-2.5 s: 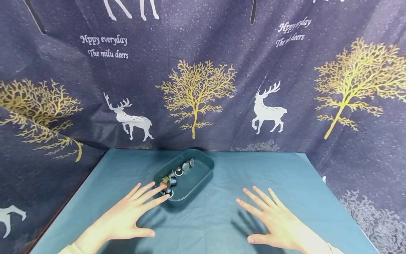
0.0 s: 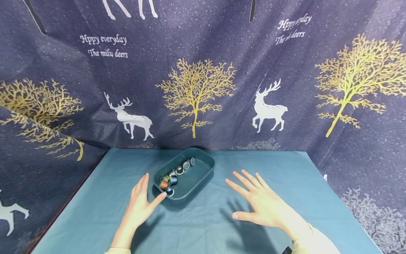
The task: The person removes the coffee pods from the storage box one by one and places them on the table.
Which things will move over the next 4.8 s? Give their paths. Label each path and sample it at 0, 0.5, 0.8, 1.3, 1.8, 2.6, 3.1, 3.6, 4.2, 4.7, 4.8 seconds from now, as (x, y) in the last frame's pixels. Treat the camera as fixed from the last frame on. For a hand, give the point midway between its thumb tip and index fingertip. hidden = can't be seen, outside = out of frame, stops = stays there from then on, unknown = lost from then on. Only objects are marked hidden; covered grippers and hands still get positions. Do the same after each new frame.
teal plastic storage box: (185, 175) (185, 175) (185, 175) (185, 175) (185, 176) (185, 179) (184, 182) (184, 183) (182, 187) (182, 191) (182, 192)
light blue coffee pod: (174, 181) (174, 181) (174, 181) (174, 181) (173, 181) (172, 182) (171, 183) (170, 183) (170, 186) (169, 189) (169, 190)
dark green coffee pod: (180, 170) (180, 170) (180, 170) (180, 170) (181, 171) (181, 172) (182, 175) (182, 176) (183, 179) (183, 182) (183, 183)
left hand: (154, 183) (154, 188) (157, 190) (159, 191) (158, 190) (153, 189) (149, 191) (149, 192) (146, 193) (145, 197) (145, 198)

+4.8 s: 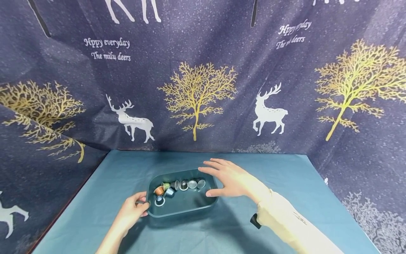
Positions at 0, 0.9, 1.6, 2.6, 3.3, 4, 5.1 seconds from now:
teal plastic storage box: (183, 194) (182, 198) (181, 203) stops
light blue coffee pod: (169, 192) (169, 195) (169, 199) (169, 198) (169, 198) (170, 197) (173, 184)
dark green coffee pod: (184, 185) (185, 190) (186, 194) stops
right hand: (201, 182) (198, 184) (182, 190) (169, 198) (167, 202) (169, 202) (172, 188)

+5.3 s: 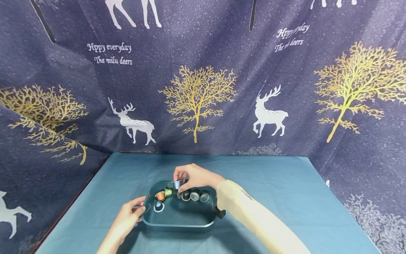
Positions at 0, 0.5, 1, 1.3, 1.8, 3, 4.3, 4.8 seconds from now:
light blue coffee pod: (177, 185) (187, 182) (196, 179) (202, 177) (211, 175) (228, 188) (227, 192) (226, 193)
right hand: (176, 188) (185, 184) (195, 182) (201, 180) (209, 176) (225, 192) (224, 197) (222, 194)

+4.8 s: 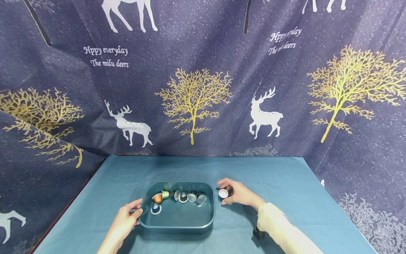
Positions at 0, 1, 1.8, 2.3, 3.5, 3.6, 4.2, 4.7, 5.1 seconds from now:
dark green coffee pod: (183, 197) (183, 197) (183, 197) (183, 197) (182, 200) (181, 201) (178, 206) (177, 205) (178, 198)
right hand: (219, 194) (212, 182) (197, 176) (185, 179) (178, 198) (178, 199) (175, 207) (175, 206) (177, 199)

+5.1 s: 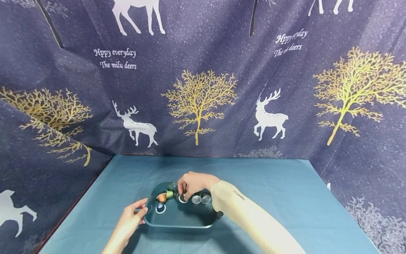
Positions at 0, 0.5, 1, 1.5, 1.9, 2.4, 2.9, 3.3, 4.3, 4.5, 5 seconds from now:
dark green coffee pod: (183, 198) (188, 193) (190, 191) (191, 189) (197, 187) (205, 183) (219, 181) (230, 181) (239, 191) (239, 194) (239, 195)
right hand: (182, 199) (186, 194) (188, 192) (189, 191) (195, 188) (205, 185) (217, 183) (227, 184) (237, 194) (236, 197) (238, 199)

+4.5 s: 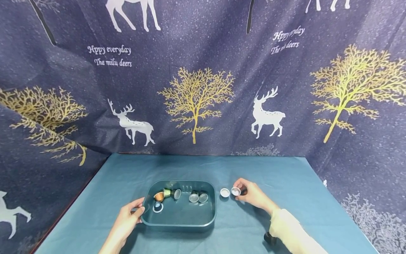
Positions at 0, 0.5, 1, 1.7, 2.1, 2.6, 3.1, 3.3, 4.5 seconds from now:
right hand: (234, 195) (235, 197) (236, 197) (235, 196) (233, 193) (233, 188) (227, 182) (223, 179) (201, 183)

